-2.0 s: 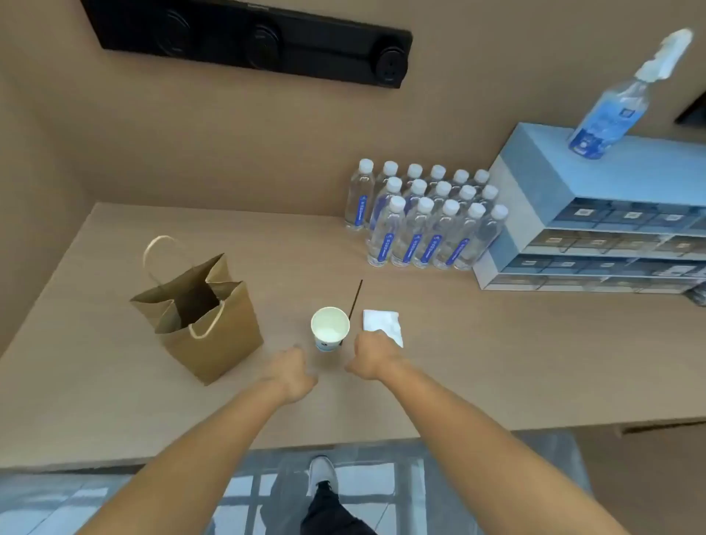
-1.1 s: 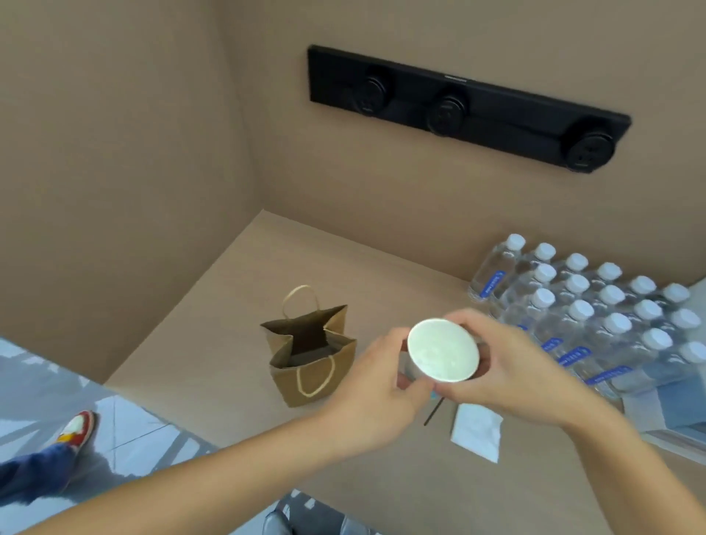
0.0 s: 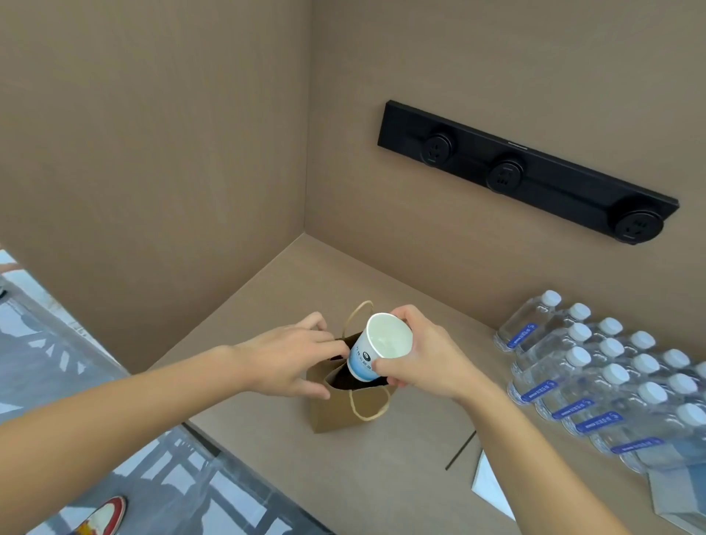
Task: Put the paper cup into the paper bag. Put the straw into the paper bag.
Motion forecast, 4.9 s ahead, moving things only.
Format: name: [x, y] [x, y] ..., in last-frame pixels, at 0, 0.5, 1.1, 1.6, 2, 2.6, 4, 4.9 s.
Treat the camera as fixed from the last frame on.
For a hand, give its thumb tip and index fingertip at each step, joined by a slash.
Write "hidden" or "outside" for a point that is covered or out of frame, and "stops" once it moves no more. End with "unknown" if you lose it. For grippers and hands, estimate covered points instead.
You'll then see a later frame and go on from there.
white and blue paper cup: [379, 345] [373, 362] [355, 395] [354, 400] [353, 403] stops
thin dark straw: [461, 449] [461, 449] [461, 449] [461, 449] [461, 449] [461, 449] [472, 423] [427, 358]
brown paper bag: [347, 393] [344, 393] [369, 404] [359, 405] [358, 404] [363, 399] stops
left hand: [334, 395]/[345, 356] [330, 397]/[319, 387] [318, 410]/[354, 422] [313, 384]/[335, 396] [305, 384]/[329, 395] [319, 338]/[338, 345] [303, 383]/[293, 359] [305, 381]/[295, 358]
right hand: [376, 366]/[384, 331] [379, 391]/[385, 349] [368, 405]/[363, 374] [343, 405]/[343, 406] [357, 416]/[353, 420] [429, 369]/[412, 368] [446, 436]/[447, 448] [396, 372]/[399, 379]

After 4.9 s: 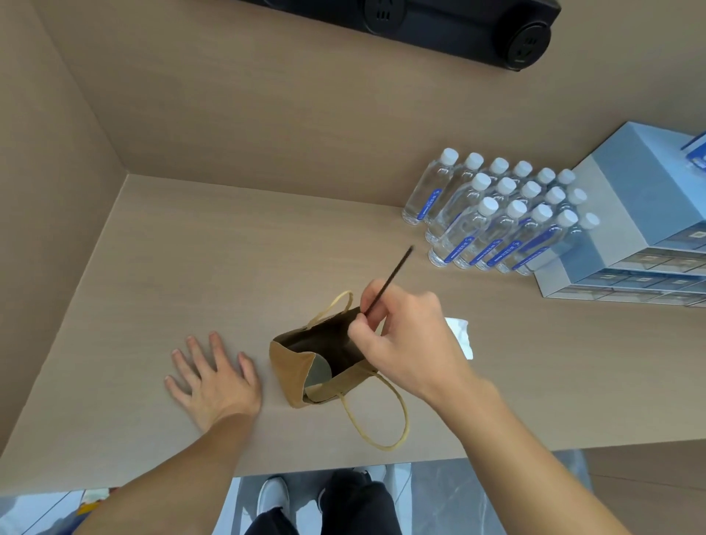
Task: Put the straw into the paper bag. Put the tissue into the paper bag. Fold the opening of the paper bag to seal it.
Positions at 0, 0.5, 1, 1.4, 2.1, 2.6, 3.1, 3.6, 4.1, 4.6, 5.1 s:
white folded tissue: [459, 336] [459, 336] [459, 336] [447, 335] [434, 328] [326, 337] [320, 339] [316, 340] [316, 340] hidden hidden
left hand: [239, 357]/[211, 339] [238, 357]/[210, 340] [238, 355]/[211, 339] [236, 362]/[209, 342] [240, 358]/[211, 341] [241, 359]/[213, 341] [240, 359]/[213, 341] [239, 357]/[214, 340] [273, 406]/[279, 369] [279, 378]/[295, 381] [307, 364]/[304, 342]
right hand: [358, 315]/[363, 320] [360, 319]/[359, 324] [459, 326]/[469, 314] [441, 342]/[469, 340] [447, 343]/[441, 332] [354, 351]/[334, 341] [325, 326]/[318, 331] [397, 319]/[389, 331] [377, 382]/[365, 347] [377, 351]/[385, 348] [350, 358]/[338, 305]

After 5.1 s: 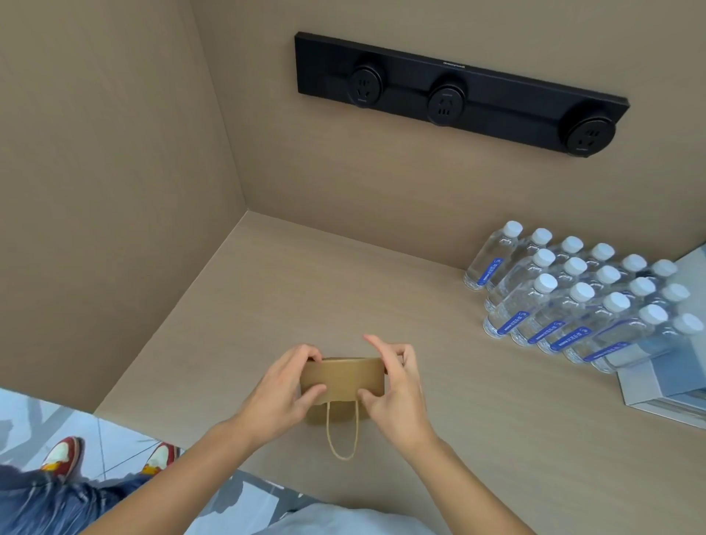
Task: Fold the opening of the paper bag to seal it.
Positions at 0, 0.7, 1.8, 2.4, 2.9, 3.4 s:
brown paper bag: [342, 387] [340, 396] [351, 390] [359, 374] [368, 369] [369, 371]
left hand: [323, 386]/[324, 365] [337, 391]/[340, 383] [329, 366]/[331, 361] [345, 345]/[344, 332] [350, 363]/[358, 352] [352, 349]/[352, 345]
right hand: [363, 394]/[361, 341] [339, 391]/[337, 384] [376, 377]/[382, 391] [395, 343]/[386, 349] [391, 374]/[393, 367] [394, 367]/[393, 367]

